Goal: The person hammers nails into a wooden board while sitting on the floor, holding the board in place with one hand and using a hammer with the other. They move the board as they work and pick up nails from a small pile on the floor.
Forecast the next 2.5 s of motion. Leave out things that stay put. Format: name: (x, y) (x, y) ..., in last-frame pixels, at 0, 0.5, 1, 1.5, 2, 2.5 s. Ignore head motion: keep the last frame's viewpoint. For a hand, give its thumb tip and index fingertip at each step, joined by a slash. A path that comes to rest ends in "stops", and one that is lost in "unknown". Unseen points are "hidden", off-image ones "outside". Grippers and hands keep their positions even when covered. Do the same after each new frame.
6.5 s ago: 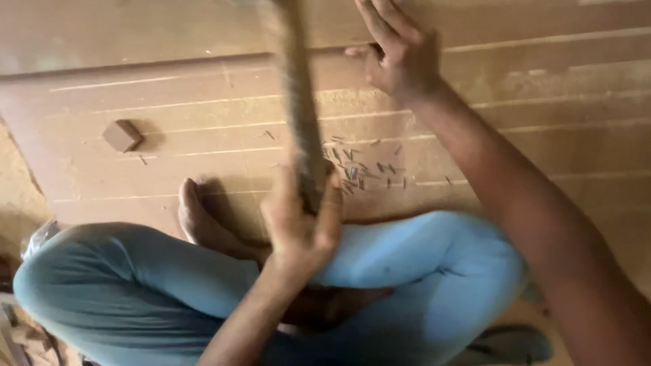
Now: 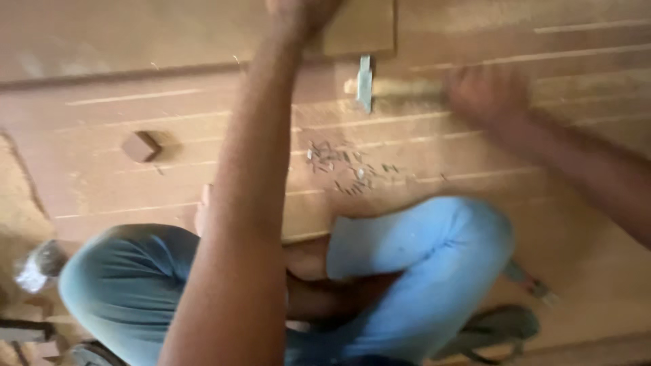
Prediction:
hammer with wooden handle: (402, 89) (415, 141) (429, 113) (450, 74) (412, 83) (392, 162)
long brown wooden board: hidden (171, 26) (79, 78) (28, 15) (157, 4) (180, 11)
right hand: (443, 137)/(451, 137) (436, 177)/(443, 178) (328, 64)/(337, 78) (371, 78)/(372, 82) (446, 123)/(452, 104) (453, 108)/(457, 100)

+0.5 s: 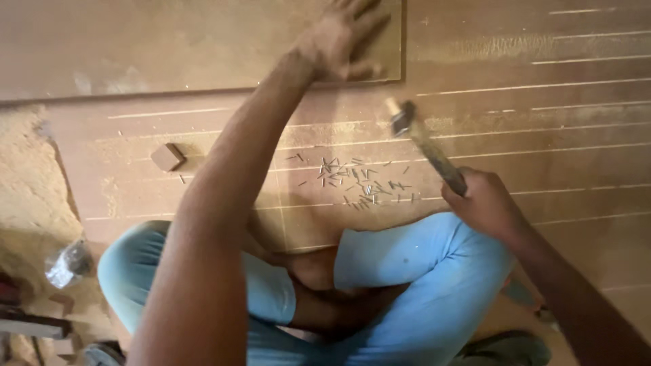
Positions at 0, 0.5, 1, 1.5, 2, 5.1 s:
hammer with wooden handle: (426, 148) (439, 121) (458, 83) (423, 92) (405, 170) (448, 70)
long brown wooden board: (198, 43) (116, 89) (78, 35) (187, 23) (206, 29) (187, 6)
left hand: (377, 57)/(376, 5) (388, 98)/(384, 43) (366, 75)/(352, 13) outside outside outside
right hand: (448, 185)/(454, 186) (340, 75)/(349, 88) (381, 87)/(382, 91) (456, 130)/(463, 113) (465, 117)/(470, 109) (429, 123)/(440, 136)

